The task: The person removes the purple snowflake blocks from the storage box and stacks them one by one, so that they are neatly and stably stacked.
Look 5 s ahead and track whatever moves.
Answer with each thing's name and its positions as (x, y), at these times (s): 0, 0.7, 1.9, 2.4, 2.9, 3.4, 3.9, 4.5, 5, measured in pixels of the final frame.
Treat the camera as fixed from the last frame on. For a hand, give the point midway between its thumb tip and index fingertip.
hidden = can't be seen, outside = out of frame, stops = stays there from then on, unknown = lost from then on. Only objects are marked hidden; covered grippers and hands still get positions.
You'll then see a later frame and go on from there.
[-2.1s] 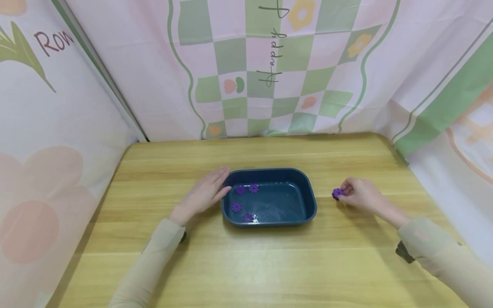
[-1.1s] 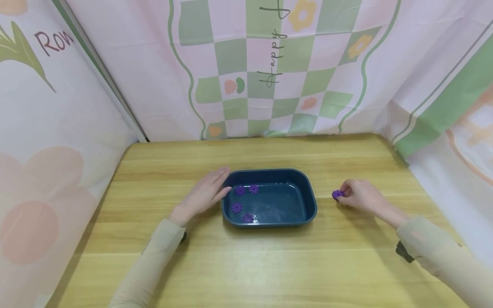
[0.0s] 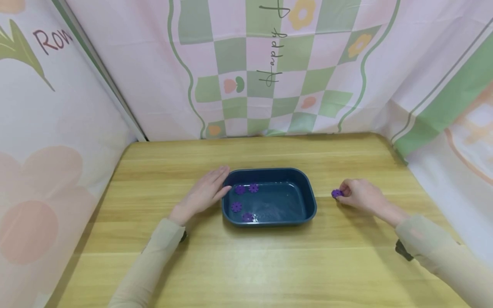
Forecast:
right hand: (349, 195) (349, 195) (331, 176) (313, 170) (297, 170) (288, 171) (277, 175) (270, 182) (266, 187)

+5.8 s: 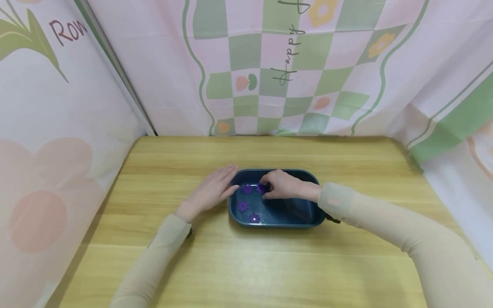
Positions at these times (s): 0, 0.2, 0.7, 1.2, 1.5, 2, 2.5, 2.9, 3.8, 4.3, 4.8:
purple snowflake block: (262, 187) (262, 187) (261, 190) (262, 192) (262, 194) (263, 196) (264, 197) (265, 198) stops
right hand: (272, 191) (271, 191) (271, 193) (270, 194) (269, 196) (272, 198) (275, 200) stops

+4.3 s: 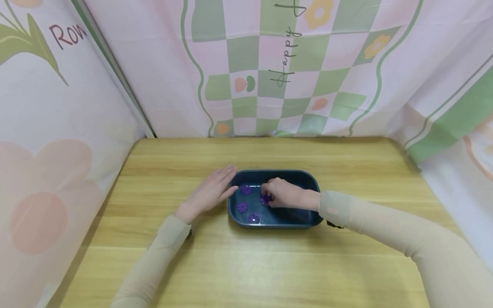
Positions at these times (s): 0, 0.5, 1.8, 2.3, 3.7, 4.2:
purple snowflake block: (265, 199) (266, 200) (281, 189) (293, 184) (333, 179) (342, 185)
right hand: (275, 201) (275, 202) (292, 190) (306, 185) (346, 182) (355, 189)

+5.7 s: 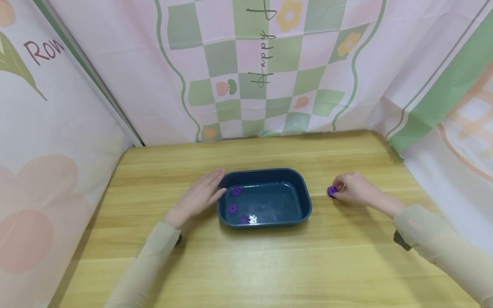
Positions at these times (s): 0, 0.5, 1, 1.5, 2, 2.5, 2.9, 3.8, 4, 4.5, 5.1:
right hand: (343, 192) (343, 193) (343, 194) (343, 192) (339, 184) (329, 177) (317, 174) (288, 177) (283, 179) (273, 189) (260, 201)

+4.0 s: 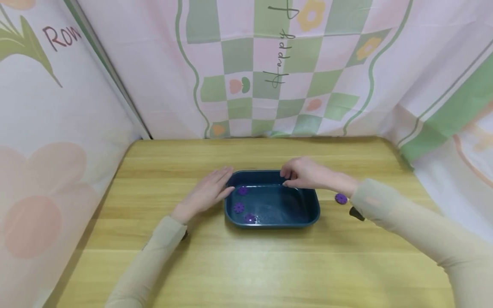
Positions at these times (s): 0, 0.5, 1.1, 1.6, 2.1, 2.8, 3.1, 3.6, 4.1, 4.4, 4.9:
right hand: (294, 181) (283, 191) (269, 201) (262, 209) (259, 215) (256, 217) stops

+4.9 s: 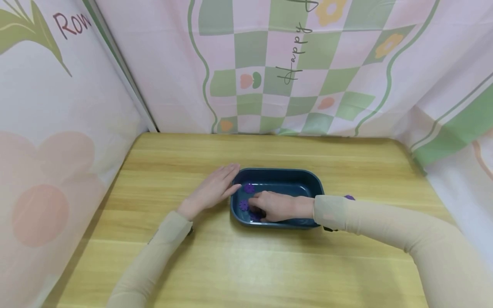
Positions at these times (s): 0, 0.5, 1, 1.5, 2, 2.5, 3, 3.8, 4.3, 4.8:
purple snowflake block: (257, 216) (258, 214) (266, 206) (277, 200) (286, 193) (300, 191) (309, 188) (333, 184) (342, 189) (347, 192)
right hand: (264, 217) (267, 214) (276, 207) (289, 200) (300, 194) (313, 193) (325, 191) (349, 188) (357, 194) (361, 197)

